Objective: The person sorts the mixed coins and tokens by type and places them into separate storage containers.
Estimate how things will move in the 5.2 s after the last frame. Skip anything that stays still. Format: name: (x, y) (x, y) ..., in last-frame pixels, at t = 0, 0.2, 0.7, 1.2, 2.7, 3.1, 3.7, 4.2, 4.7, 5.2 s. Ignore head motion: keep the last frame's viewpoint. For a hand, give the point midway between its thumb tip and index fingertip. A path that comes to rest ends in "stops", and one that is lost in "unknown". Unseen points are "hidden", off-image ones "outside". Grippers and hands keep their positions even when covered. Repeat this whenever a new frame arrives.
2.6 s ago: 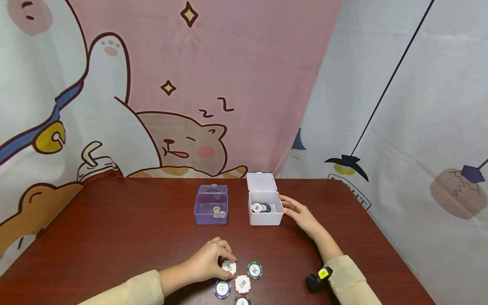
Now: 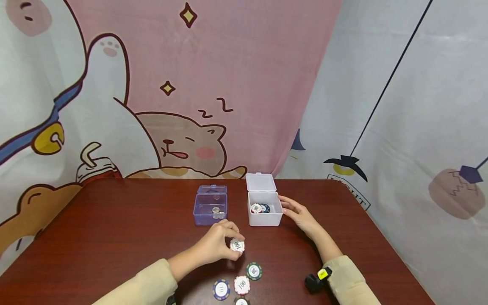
white poker chip: (237, 246) (240, 240) (245, 224) (253, 209) (257, 202) (257, 203) (255, 206) stops
left hand: (247, 248) (250, 242) (256, 227) (263, 212) (267, 202) (267, 200) (265, 198) (263, 206) (261, 230) (251, 260)

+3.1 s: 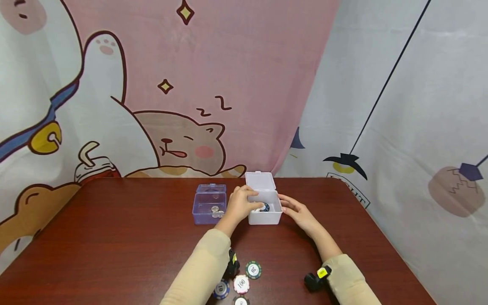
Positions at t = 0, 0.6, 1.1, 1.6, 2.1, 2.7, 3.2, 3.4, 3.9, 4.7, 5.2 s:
blue poker chip: (221, 289) (221, 289) (221, 289) (221, 289) (221, 289) (221, 289) (221, 289) (221, 289) (218, 292) (218, 288) (221, 278)
left hand: (266, 199) (265, 197) (262, 205) (260, 230) (250, 260) (238, 288) (230, 293) (228, 294) (227, 296) (226, 294) (229, 285)

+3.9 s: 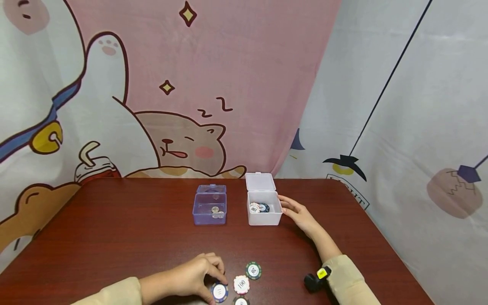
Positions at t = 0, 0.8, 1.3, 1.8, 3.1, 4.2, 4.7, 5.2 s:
blue poker chip: (219, 292) (219, 289) (221, 279) (228, 263) (241, 227) (253, 204) (258, 200) (259, 200)
left hand: (227, 297) (227, 295) (229, 285) (236, 268) (250, 229) (261, 205) (266, 200) (267, 200)

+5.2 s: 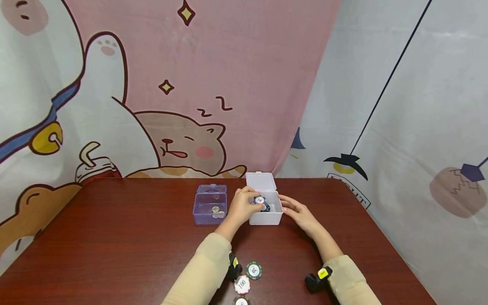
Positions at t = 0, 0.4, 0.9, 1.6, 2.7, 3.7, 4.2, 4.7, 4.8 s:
left hand: (268, 200) (267, 200) (267, 198) (269, 202) (270, 236) (264, 261) (263, 272) stops

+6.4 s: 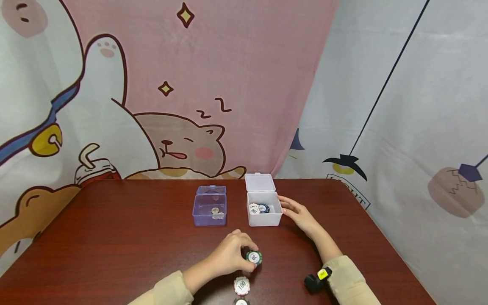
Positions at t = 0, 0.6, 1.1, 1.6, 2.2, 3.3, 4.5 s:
green poker chip: (254, 258) (251, 237) (252, 223) (254, 209) (255, 203) (256, 200) (254, 207)
left hand: (262, 260) (259, 239) (260, 225) (260, 209) (262, 203) (264, 201) (263, 209)

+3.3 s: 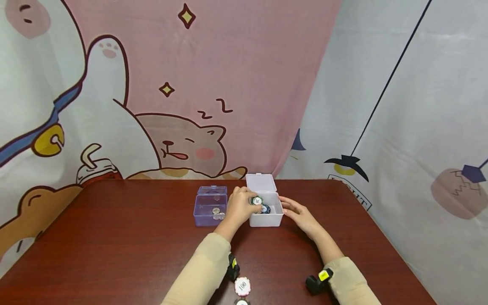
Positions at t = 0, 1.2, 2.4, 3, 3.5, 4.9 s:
white poker chip: (242, 286) (242, 286) (242, 286) (242, 286) (242, 287) (246, 275)
left hand: (265, 202) (264, 209) (257, 258) (250, 282) (248, 290) (253, 279)

